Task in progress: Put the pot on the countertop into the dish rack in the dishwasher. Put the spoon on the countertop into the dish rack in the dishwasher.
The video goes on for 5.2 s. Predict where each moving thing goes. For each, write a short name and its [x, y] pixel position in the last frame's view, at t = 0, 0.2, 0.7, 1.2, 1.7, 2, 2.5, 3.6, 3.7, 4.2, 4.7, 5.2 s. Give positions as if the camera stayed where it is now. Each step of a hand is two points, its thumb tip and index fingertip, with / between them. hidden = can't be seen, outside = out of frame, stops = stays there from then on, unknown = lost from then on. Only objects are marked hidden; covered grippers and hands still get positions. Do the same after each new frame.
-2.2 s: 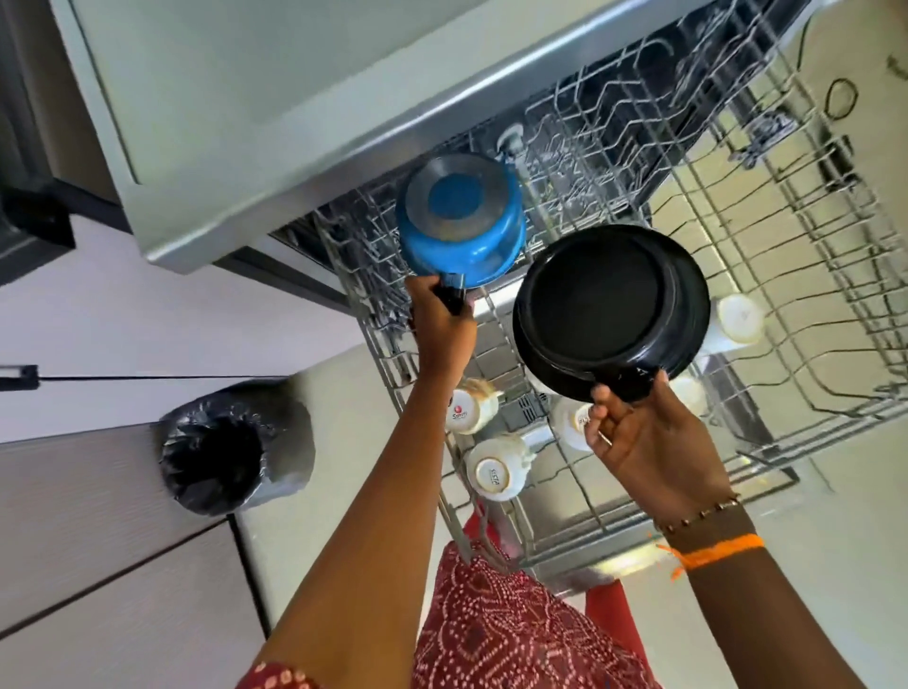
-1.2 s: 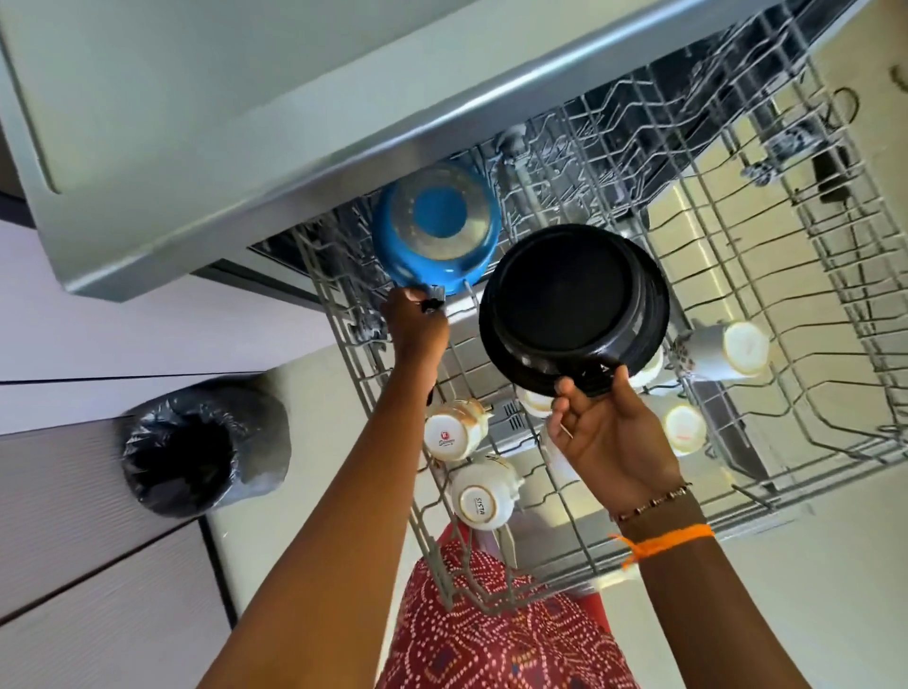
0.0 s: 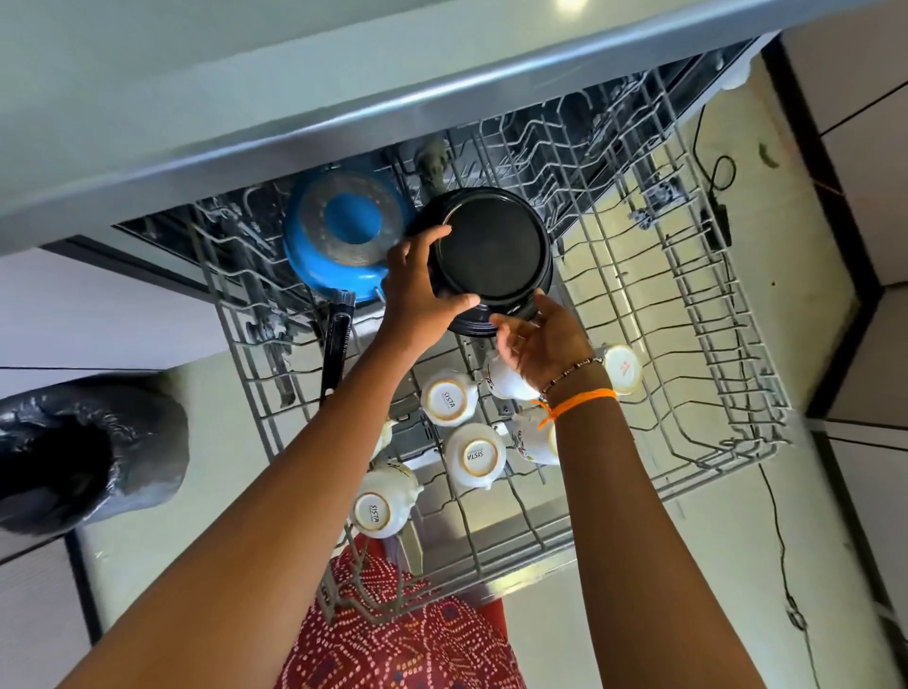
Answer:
left hand: [471, 299]/[447, 229] [463, 310]/[443, 251] [414, 400]/[417, 376] outside unknown
right hand: [530, 292]/[502, 310] [524, 299]/[501, 317] [476, 376]/[467, 387] [109, 576]/[45, 612] unknown

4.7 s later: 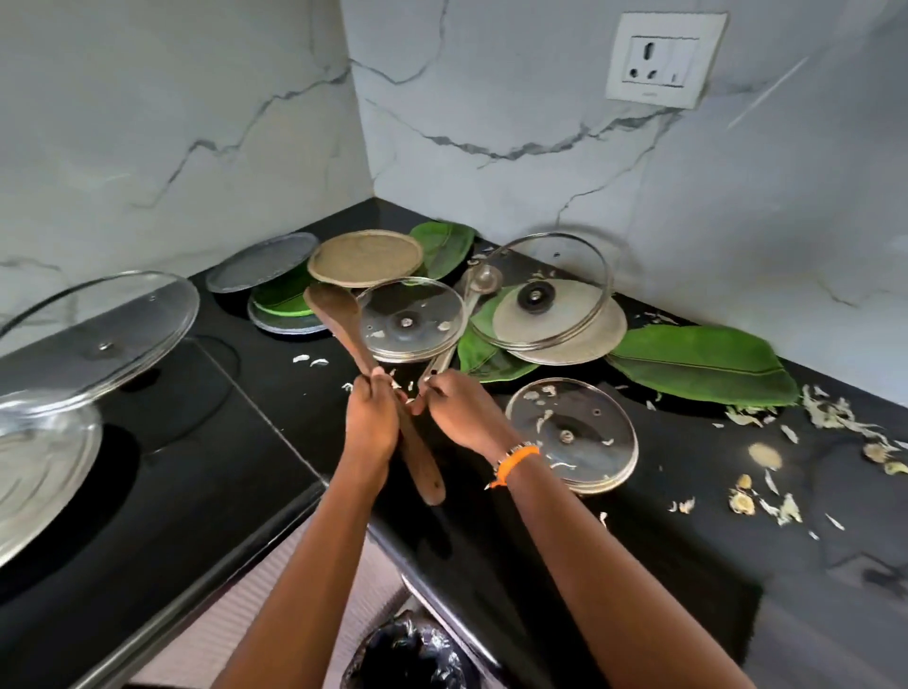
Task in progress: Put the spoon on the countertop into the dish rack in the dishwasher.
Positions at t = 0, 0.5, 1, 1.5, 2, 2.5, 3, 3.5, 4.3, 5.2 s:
wooden spoon: [380, 391] [343, 415] [344, 411] [363, 417] [386, 404] [435, 445] outside hidden hidden hidden
steel ladle: [457, 327] [457, 327] [458, 338] [458, 356] [479, 350] [558, 367] outside hidden hidden hidden
left hand: [376, 369]/[397, 381] [343, 383]/[368, 392] [357, 381]/[379, 399] [385, 386]/[401, 409] [413, 372]/[427, 389] [468, 402]/[482, 428] outside unknown
right hand: [425, 390]/[421, 417] [403, 430]/[436, 390] [445, 391]/[452, 367] [459, 403]/[471, 381] [491, 395]/[495, 379] [516, 418]/[555, 412] outside unknown

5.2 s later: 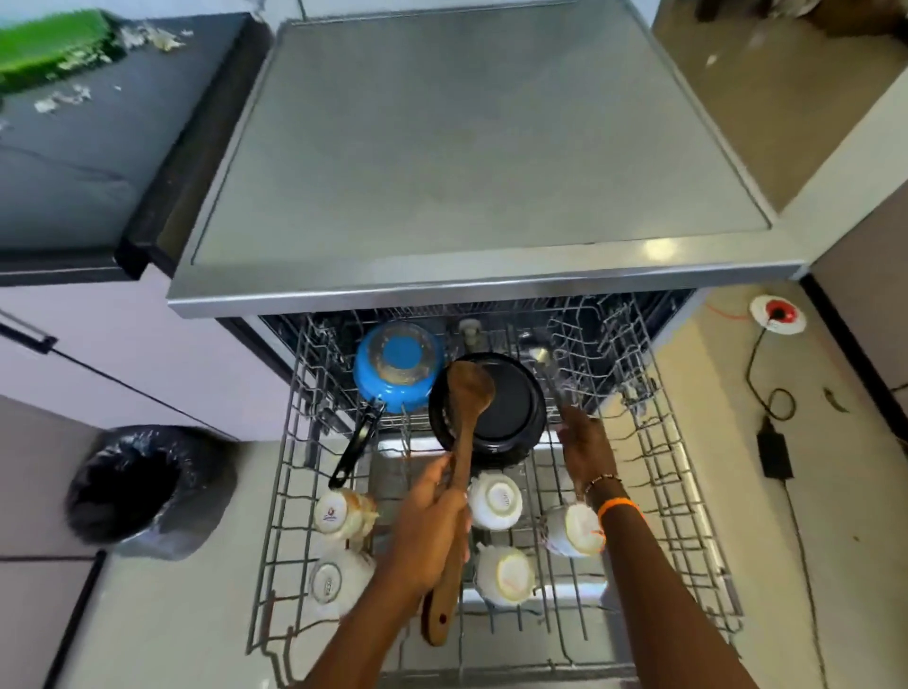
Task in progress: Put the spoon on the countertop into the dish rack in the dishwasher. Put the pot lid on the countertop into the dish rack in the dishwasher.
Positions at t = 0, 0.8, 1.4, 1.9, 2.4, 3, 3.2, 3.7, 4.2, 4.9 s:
wooden spoon: [457, 490] [566, 432] [610, 411] [584, 419] [584, 419] [584, 419] [584, 419] [584, 419] [584, 419] hidden
steel ladle: [550, 381] [526, 358] [526, 358] [526, 358] [526, 358] [526, 358] [526, 358] hidden hidden hidden
upper dishwasher rack: [482, 483] [482, 483] [482, 483] [482, 483] [482, 448] [474, 409] [474, 403] [468, 332] [457, 296] [441, 326]
left hand: [458, 494]/[472, 461] [568, 460]/[540, 411] [525, 478]/[546, 476] [471, 636]/[488, 616] outside/[439, 652] [405, 636]/[431, 579] [406, 615]/[427, 559] [418, 496]/[428, 430] [408, 397]/[429, 340] [413, 472]/[407, 419]
right hand: [562, 432]/[558, 407] [564, 511]/[552, 489] [614, 456]/[606, 440] [583, 556]/[581, 536] outside/[481, 656] [489, 598]/[482, 594] [470, 577]/[478, 577] [455, 451]/[469, 451] [464, 362]/[469, 352] [465, 424]/[458, 384]

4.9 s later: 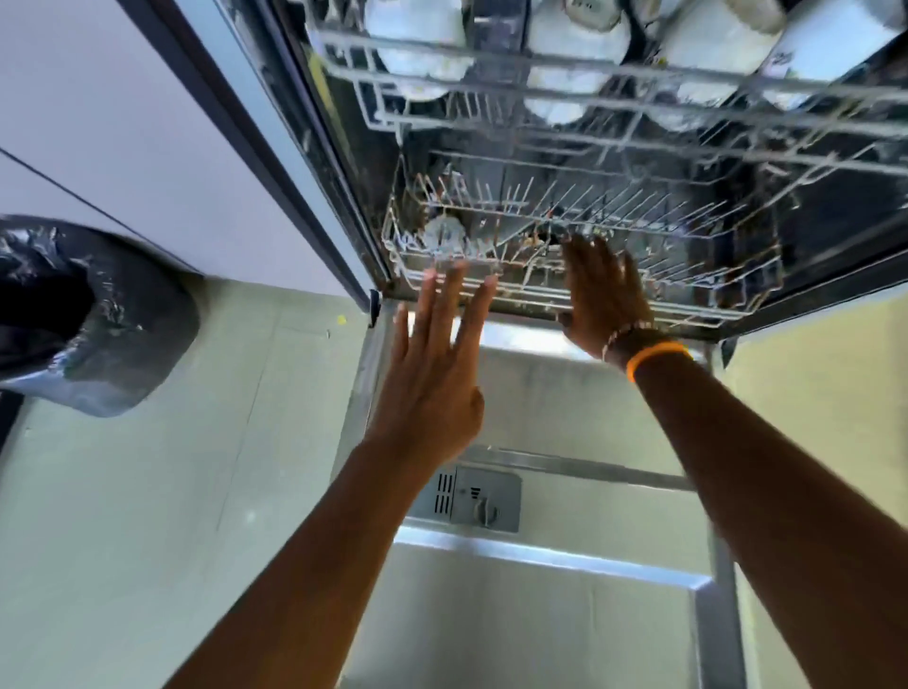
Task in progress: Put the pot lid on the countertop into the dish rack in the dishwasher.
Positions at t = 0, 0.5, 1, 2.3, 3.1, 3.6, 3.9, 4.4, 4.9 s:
lower dishwasher rack: [582, 234] [567, 312] [564, 507] [544, 531] stops
left hand: [473, 377]/[489, 270] [453, 529]/[434, 439] outside/[432, 651] unknown
right hand: [565, 307]/[570, 233] [551, 414]/[552, 423] outside unknown

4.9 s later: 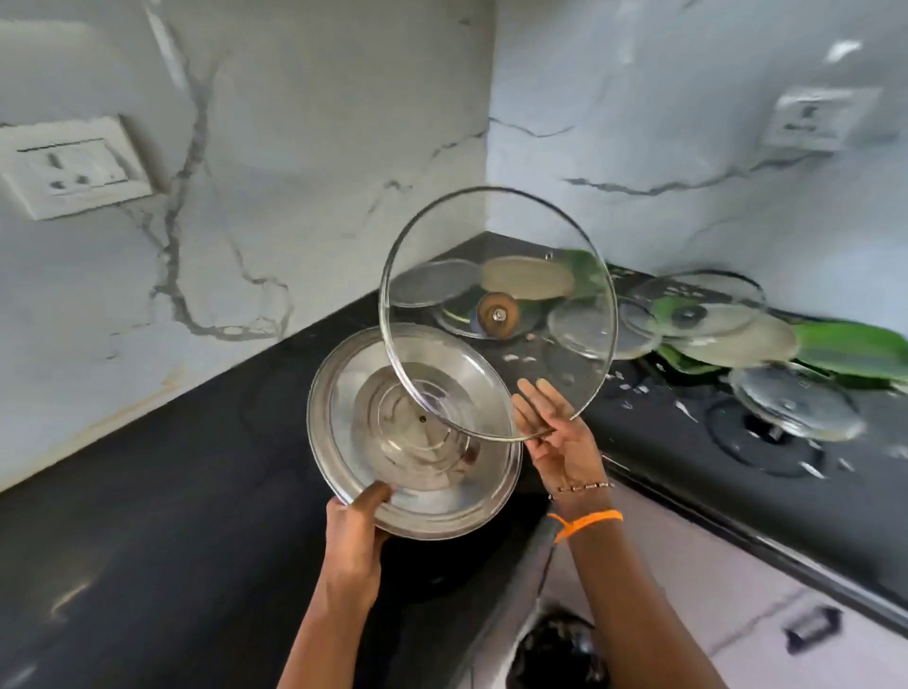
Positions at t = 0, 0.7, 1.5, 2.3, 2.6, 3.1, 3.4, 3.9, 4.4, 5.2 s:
large glass lid: [498, 313] hidden hidden hidden hidden outside outside outside stops
steel lid: [414, 430] outside hidden hidden hidden hidden hidden hidden hidden hidden
left hand: [395, 488]/[400, 462] outside outside outside outside outside outside unknown

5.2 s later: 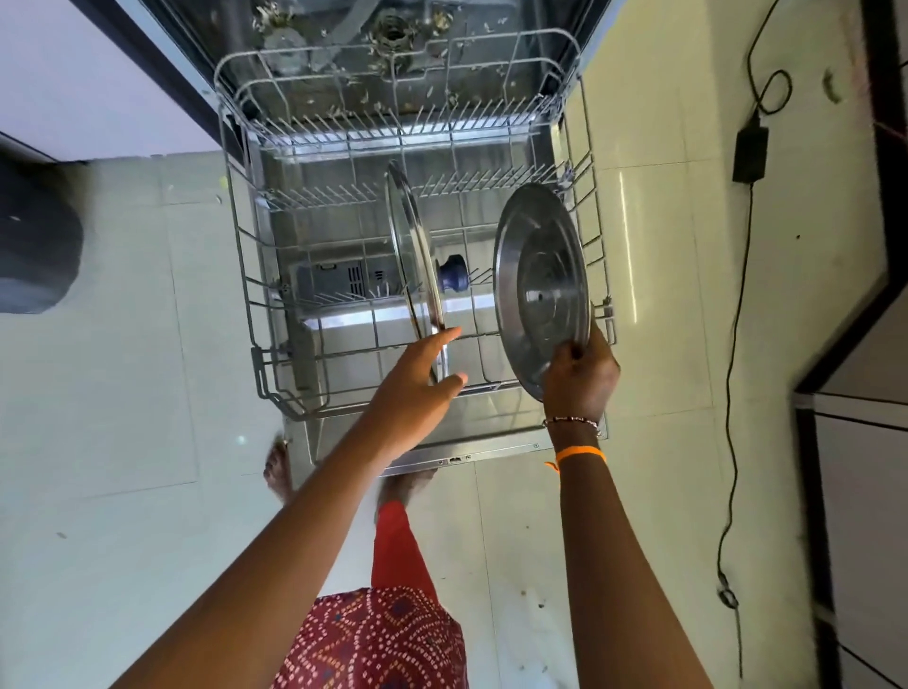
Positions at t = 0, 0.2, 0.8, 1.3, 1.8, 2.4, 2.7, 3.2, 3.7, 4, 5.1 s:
steel lid: [541, 291] [531, 292] [500, 287] [455, 306] stops
left hand: [464, 368]/[464, 323] [453, 365]/[466, 340] [375, 338]/[398, 322] outside unknown
right hand: [575, 347]/[574, 327] [554, 325]/[577, 289] [503, 355]/[523, 316] outside unknown

